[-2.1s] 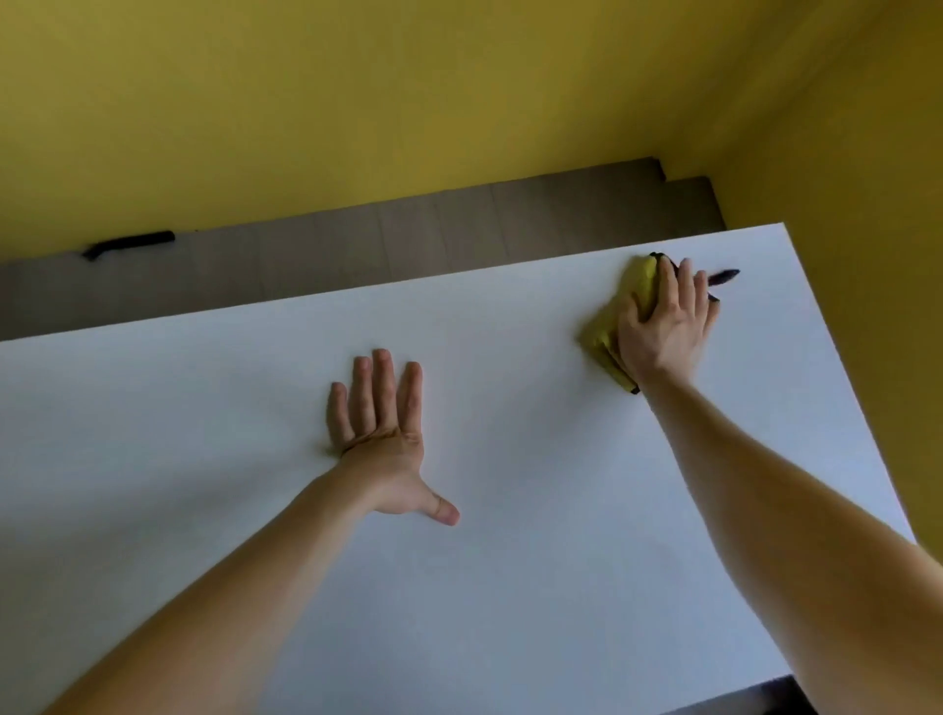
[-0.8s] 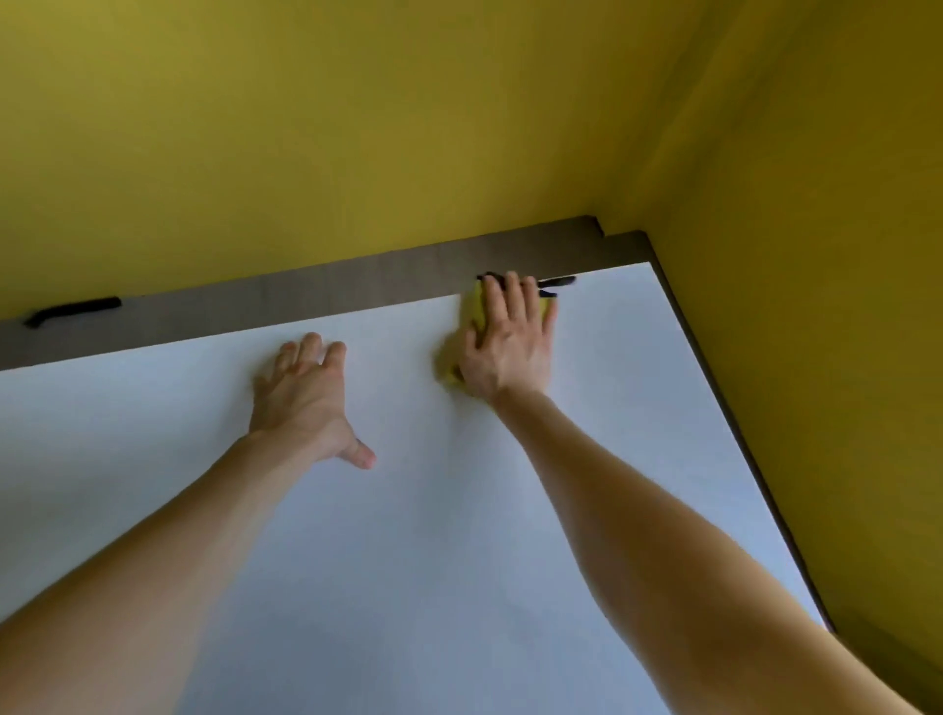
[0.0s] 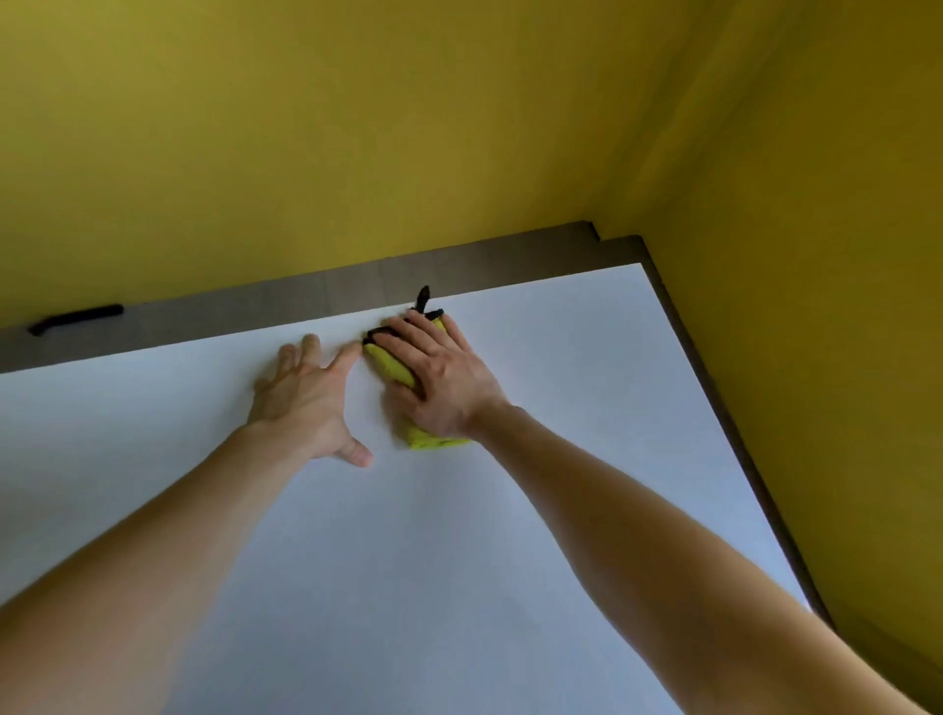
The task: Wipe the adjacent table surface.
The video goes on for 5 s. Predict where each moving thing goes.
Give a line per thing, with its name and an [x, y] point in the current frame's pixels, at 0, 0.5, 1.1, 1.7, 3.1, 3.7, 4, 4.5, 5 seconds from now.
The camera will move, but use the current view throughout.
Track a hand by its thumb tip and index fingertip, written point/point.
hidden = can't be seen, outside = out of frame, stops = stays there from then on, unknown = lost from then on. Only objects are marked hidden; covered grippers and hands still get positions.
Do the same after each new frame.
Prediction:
yellow cleaning cloth with black trim: [417, 377] [557, 330] [585, 309] [608, 315] [558, 455] [486, 483] [644, 413] [580, 525] [488, 613]
left hand: [384, 467]/[354, 338] [483, 430]/[502, 308] [484, 427]/[507, 306] [484, 427]/[506, 308] [485, 430]/[505, 308] [426, 571]/[388, 405] [420, 568]/[389, 405] [416, 570]/[388, 408] [420, 571]/[416, 419]
right hand: [398, 386]/[381, 336] [535, 322]/[532, 276] [567, 292]/[576, 256] [587, 292]/[604, 264] [535, 459]/[536, 394] [454, 496]/[458, 424] [616, 408]/[621, 351] [562, 531]/[545, 463] [466, 631]/[459, 548]

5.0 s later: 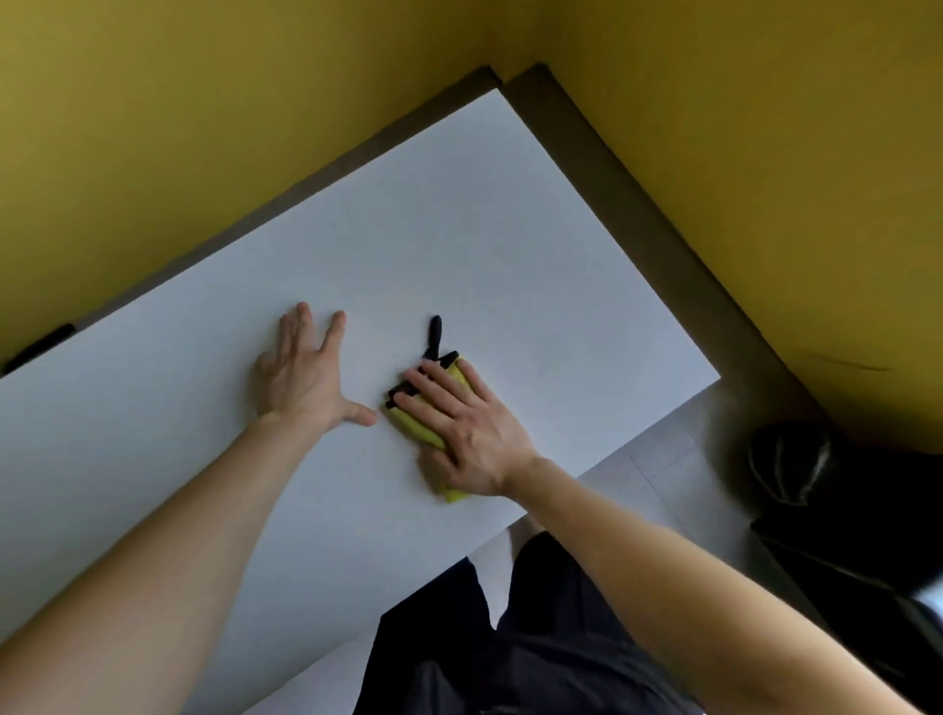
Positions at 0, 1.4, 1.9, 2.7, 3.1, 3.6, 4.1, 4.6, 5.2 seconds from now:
yellow cleaning cloth with black trim: [442, 423] [598, 390] [495, 183] [598, 329] [561, 253] [629, 102] [689, 72] [631, 152] [566, 181]
left hand: [384, 415]/[334, 302] [444, 386]/[451, 272] [440, 383]/[445, 270] [441, 378]/[446, 284] [560, 301]/[527, 210] [559, 111]/[538, 116] [655, 59]/[639, 59] [538, 199]/[563, 165] [490, 204]/[488, 177]
right hand: [429, 441]/[403, 387] [577, 384]/[587, 329] [476, 184]/[472, 140] [582, 313]/[603, 296] [595, 252]/[610, 211] [667, 49]/outside [713, 22]/outside [645, 125]/[646, 119] [560, 197]/[563, 193]

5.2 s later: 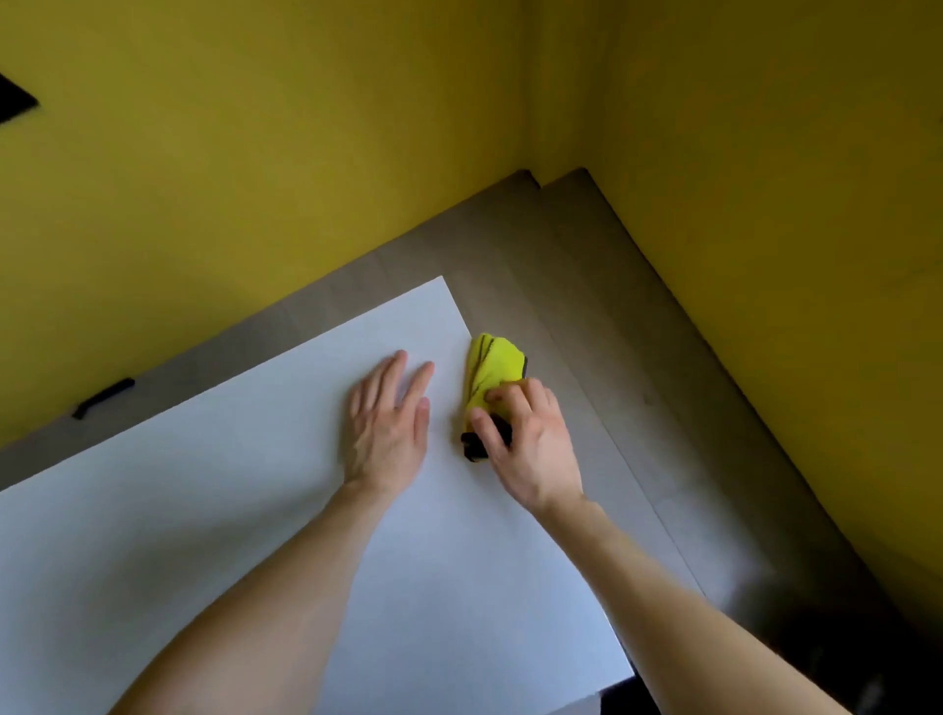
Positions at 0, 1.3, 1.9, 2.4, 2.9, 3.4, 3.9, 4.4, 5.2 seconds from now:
yellow cleaning cloth with black trim: [494, 389] [506, 440] [512, 452] [522, 472] [502, 433] [480, 385] [555, 546] [621, 655] outside
left hand: [417, 397]/[424, 364] [420, 401]/[418, 362] [425, 403]/[417, 362] [427, 400]/[418, 361] [428, 399]/[417, 371] [493, 553]/[477, 501] [496, 561]/[481, 508] [500, 562]/[487, 508] [391, 695]/[425, 648]
right hand: [478, 412]/[494, 397] [501, 466]/[503, 388] [502, 475]/[507, 395] [507, 492]/[520, 414] [494, 454]/[501, 374] [476, 408]/[482, 328] [549, 567]/[557, 485] [615, 672]/[641, 603] outside

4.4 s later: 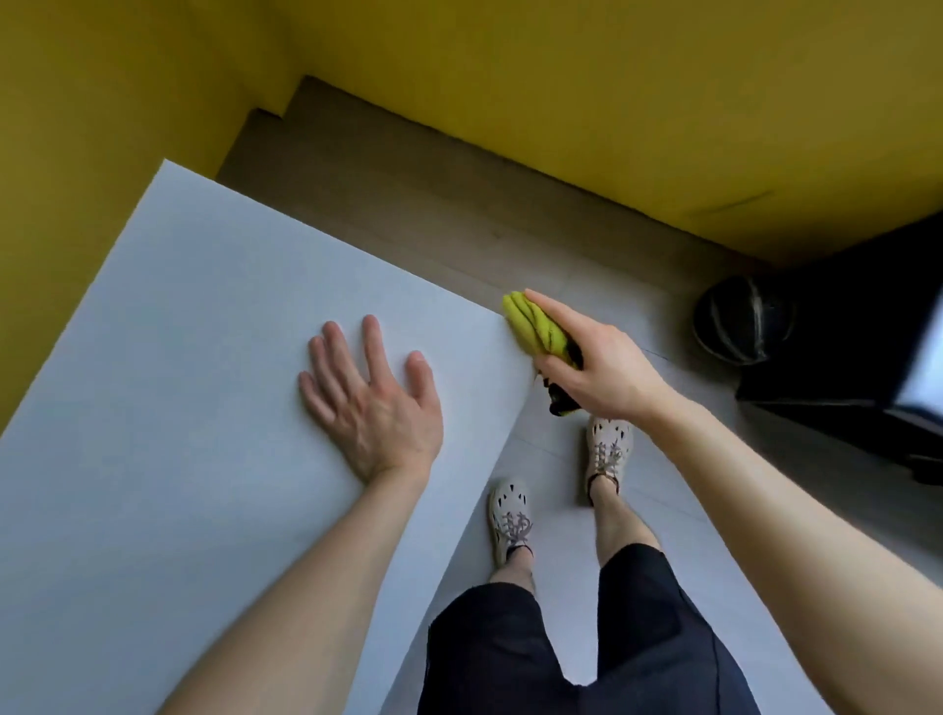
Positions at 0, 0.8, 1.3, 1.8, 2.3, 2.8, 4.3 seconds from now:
yellow cleaning cloth with black trim: [542, 343] [482, 496] [451, 560] [447, 569] [463, 534] [506, 447] outside
left hand: [404, 355]/[361, 322] [394, 531]/[393, 470] [396, 529]/[395, 468] [396, 525]/[396, 467] [396, 524]/[397, 467] [392, 521]/[398, 464] outside
right hand: [547, 360]/[529, 294] [462, 490]/[521, 444] [424, 563]/[481, 512] [422, 569]/[479, 522] [442, 536]/[498, 491] [488, 452]/[544, 405] outside

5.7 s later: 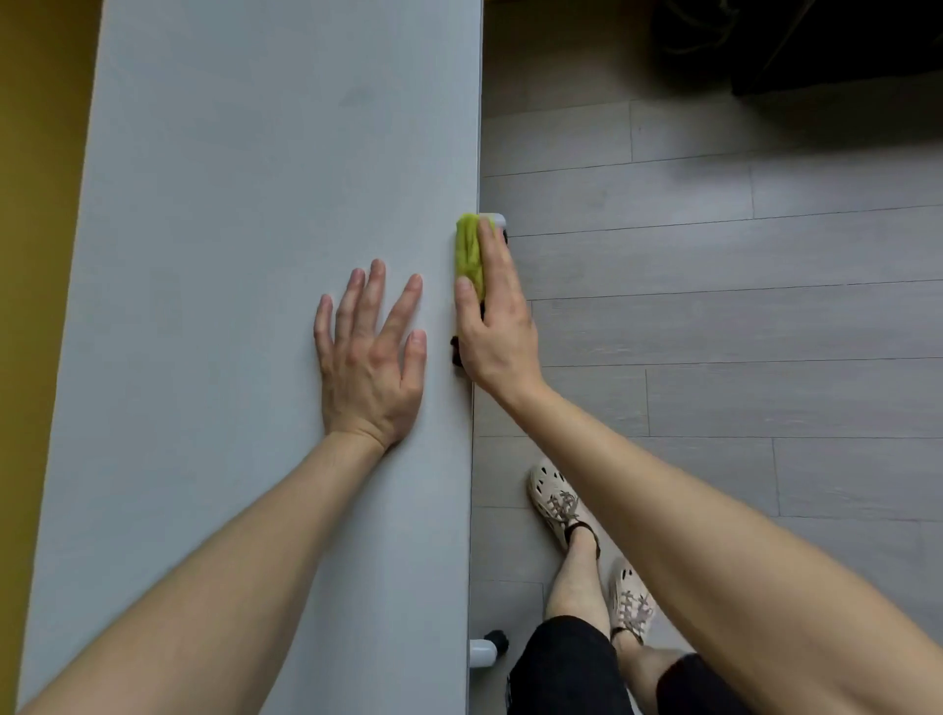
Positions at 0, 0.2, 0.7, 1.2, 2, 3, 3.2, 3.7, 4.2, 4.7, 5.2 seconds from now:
yellow cleaning cloth with black trim: [470, 280] [468, 335] [466, 375] [468, 491] [469, 465] outside [461, 680] outside outside outside outside
left hand: [412, 327]/[407, 274] [411, 327]/[407, 274] [398, 571]/[390, 510] [398, 601]/[386, 539] [398, 601]/[386, 539] outside outside outside outside outside outside
right hand: [465, 273]/[487, 213] [458, 332]/[483, 271] [461, 370]/[480, 305] [456, 489]/[478, 423] [458, 468]/[482, 403] outside [449, 698]/[476, 623] outside outside outside outside

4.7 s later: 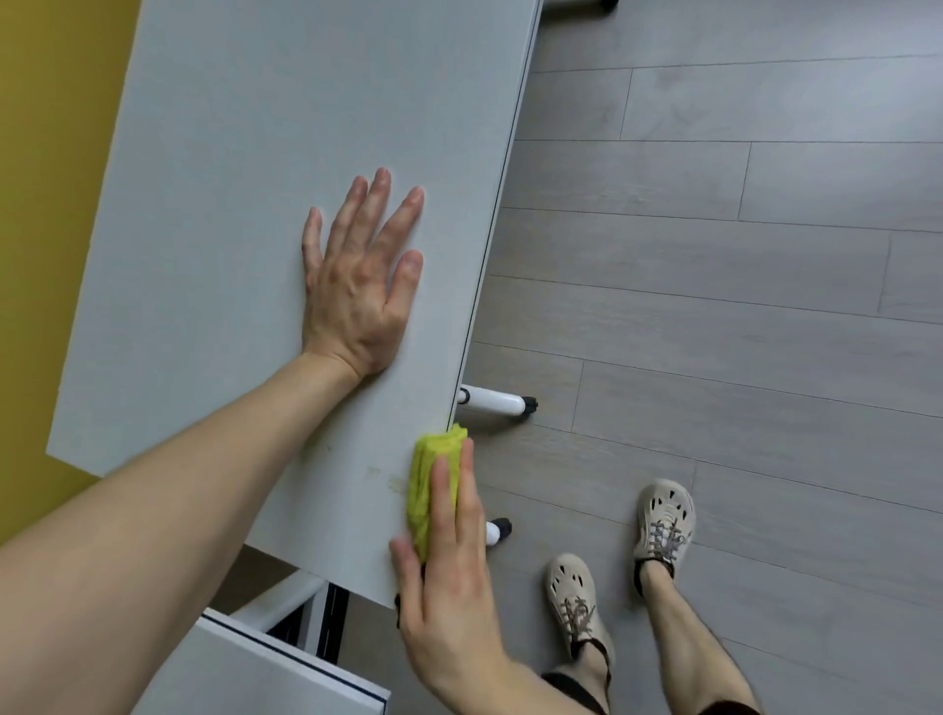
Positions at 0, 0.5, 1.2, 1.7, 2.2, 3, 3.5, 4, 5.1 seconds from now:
yellow cleaning cloth with black trim: [432, 509] [461, 347] [428, 672] outside [201, 614] [172, 489] [176, 482] [142, 477] [183, 506]
left hand: [409, 250]/[412, 189] [389, 395]/[391, 333] [340, 514]/[318, 434] [259, 641]/[327, 610] [105, 606]/[175, 570] [167, 480]/[155, 474] [167, 453]/[138, 484] [121, 448]/[102, 482] [169, 491]/[145, 499]
right hand: [397, 526]/[441, 447] [440, 362]/[493, 288] [440, 694]/[407, 620] outside/[287, 636] [154, 574]/[151, 510] [153, 432]/[120, 420] [153, 424]/[130, 407] [165, 417]/[126, 378] [173, 415]/[127, 376]

